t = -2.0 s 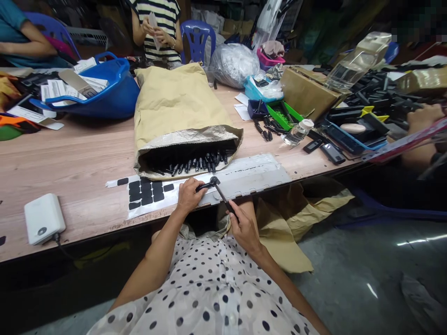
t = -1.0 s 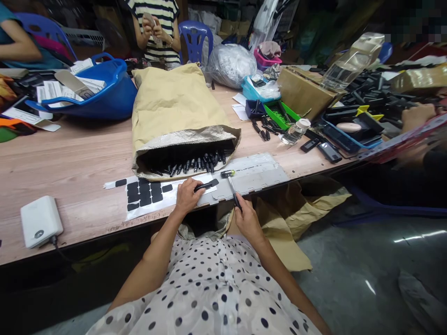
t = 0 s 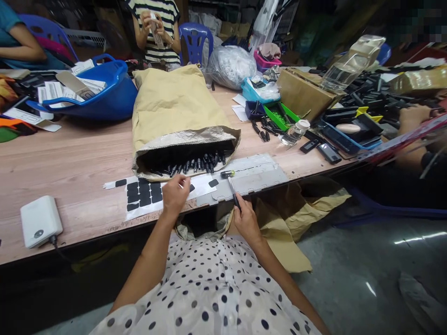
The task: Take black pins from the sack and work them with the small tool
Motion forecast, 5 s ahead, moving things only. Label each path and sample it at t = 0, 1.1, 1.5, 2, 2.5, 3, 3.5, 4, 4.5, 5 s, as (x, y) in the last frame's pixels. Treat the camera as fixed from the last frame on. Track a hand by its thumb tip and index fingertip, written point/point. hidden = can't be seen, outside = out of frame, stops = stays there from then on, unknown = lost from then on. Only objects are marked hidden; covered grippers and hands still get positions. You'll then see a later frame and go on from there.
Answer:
small mallet with black handle: (233, 190) (234, 191) (223, 200) (224, 199) (227, 198) (236, 190) stops
black pin: hidden (206, 190) (204, 190) (205, 189) (206, 191) (206, 190) (210, 219) hidden hidden hidden
black pin: hidden hidden hidden hidden hidden hidden hidden hidden (173, 171) (205, 186)
left hand: (189, 180)/(188, 184) (205, 192)/(204, 190) (205, 191)/(205, 188) (205, 192)/(206, 189) (205, 193)/(206, 190) (205, 191)/(205, 189) (208, 222)/(210, 221) (197, 188)/(199, 187) (171, 173)/(173, 171) (198, 187)/(202, 186)
right hand: (236, 206)/(233, 191) (234, 206)/(234, 192) (232, 219)/(227, 204) (231, 218)/(226, 202) (233, 214)/(229, 199) (238, 208)/(237, 193) stops

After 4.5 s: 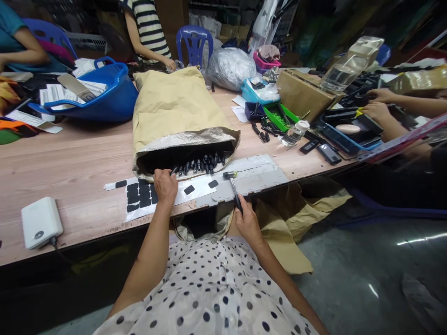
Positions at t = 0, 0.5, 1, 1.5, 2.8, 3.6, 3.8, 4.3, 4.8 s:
small mallet with black handle: (235, 191) (234, 191) (235, 194) (223, 200) (235, 190) stops
black pin: (173, 172) (205, 187) (205, 189) (204, 189) (204, 189) hidden hidden hidden hidden
black pin: hidden hidden hidden hidden hidden hidden hidden (184, 169) (205, 191)
left hand: (171, 174)/(173, 172) (198, 188)/(201, 186) (205, 191)/(205, 189) (204, 192)/(205, 190) (204, 189)/(205, 189) (211, 201)/(210, 200) (194, 170)/(189, 166) (184, 174)/(184, 171) (204, 193)/(205, 190)
right hand: (236, 208)/(235, 192) (235, 208)/(235, 192) (235, 210)/(234, 195) (230, 218)/(225, 203) (238, 209)/(237, 193) (239, 209)/(236, 192) (238, 209)/(235, 192) stops

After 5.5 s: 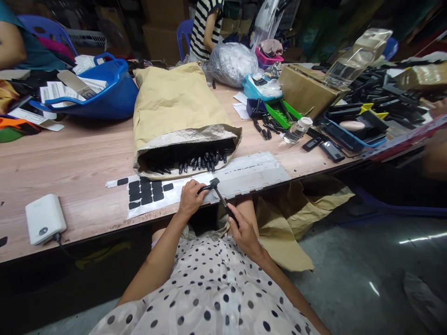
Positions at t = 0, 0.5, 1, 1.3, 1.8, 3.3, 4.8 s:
small mallet with black handle: (223, 201) (221, 203) (239, 190) (239, 190) (239, 189) (238, 190) (231, 195)
black pin: (205, 188) (203, 189) (206, 188) (207, 189) (218, 219) hidden hidden
left hand: (205, 189)/(207, 187) (205, 190)/(208, 188) (205, 191)/(207, 188) (206, 191)/(207, 189) (215, 220)/(216, 218) (204, 192)/(206, 188) (204, 193)/(206, 188)
right hand: (230, 217)/(224, 202) (226, 218)/(221, 203) (240, 207)/(239, 192) (240, 207)/(239, 191) (241, 207)/(240, 190) (239, 205)/(238, 191) (235, 210)/(232, 196)

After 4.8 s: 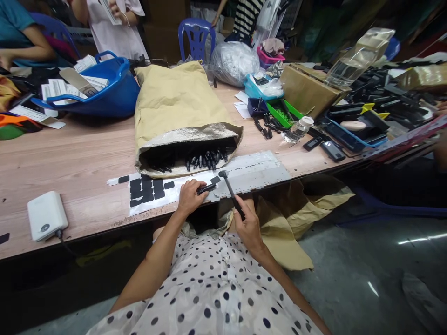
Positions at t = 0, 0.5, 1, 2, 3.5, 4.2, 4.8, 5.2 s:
small mallet with black handle: (232, 194) (236, 189) (236, 190) (235, 189) (226, 197) (222, 202) (239, 188) (239, 187)
black pin: (206, 188) (206, 188) (214, 208) hidden hidden hidden hidden hidden
black pin: hidden hidden hidden (187, 167) (206, 186) (204, 187) (208, 187) (211, 198)
left hand: (205, 192)/(207, 187) (205, 191)/(207, 188) (212, 210)/(214, 206) (190, 168)/(190, 167) (207, 189)/(208, 186) (206, 189)/(209, 186) (208, 190)/(209, 187) (211, 200)/(211, 198)
right hand: (235, 209)/(233, 195) (238, 207)/(237, 191) (238, 206)/(236, 191) (238, 206)/(236, 190) (232, 214)/(228, 199) (228, 218)/(223, 203) (240, 204)/(239, 190) (239, 203)/(238, 189)

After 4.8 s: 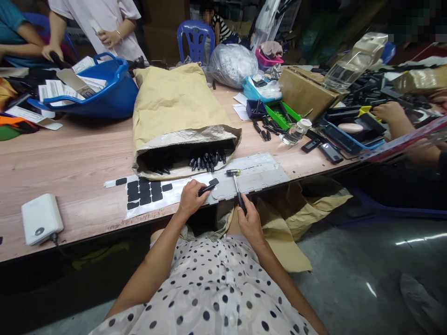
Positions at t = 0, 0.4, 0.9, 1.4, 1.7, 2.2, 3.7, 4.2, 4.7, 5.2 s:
small mallet with black handle: (237, 190) (237, 189) (237, 188) (237, 189) (237, 189) (237, 189) hidden (227, 201) (224, 201) (237, 190)
black pin: (207, 189) (209, 200) hidden hidden hidden hidden hidden hidden hidden hidden
black pin: hidden hidden hidden (162, 169) (166, 170) (164, 168) (205, 189) stops
left hand: (207, 191)/(207, 188) (209, 202)/(210, 200) (212, 220)/(213, 216) (168, 167)/(162, 166) (170, 170)/(164, 168) (170, 168)/(159, 166) (206, 191)/(207, 188) stops

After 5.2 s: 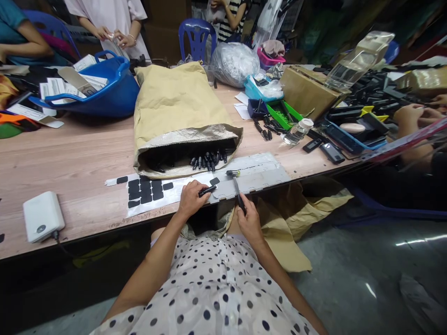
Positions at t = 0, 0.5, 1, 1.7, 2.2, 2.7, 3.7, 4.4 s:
small mallet with black handle: (237, 190) (237, 190) (236, 189) (236, 190) (235, 189) (235, 190) hidden (225, 200)
black pin: (207, 190) (212, 213) hidden hidden hidden hidden hidden hidden
black pin: hidden hidden hidden hidden hidden (181, 168) (210, 188) (208, 189)
left hand: (207, 192)/(208, 189) (213, 214)/(213, 211) (209, 207)/(209, 200) (171, 156)/(167, 159) (190, 164)/(183, 155) (184, 169)/(183, 159) (208, 192)/(208, 189) (207, 191)/(209, 189)

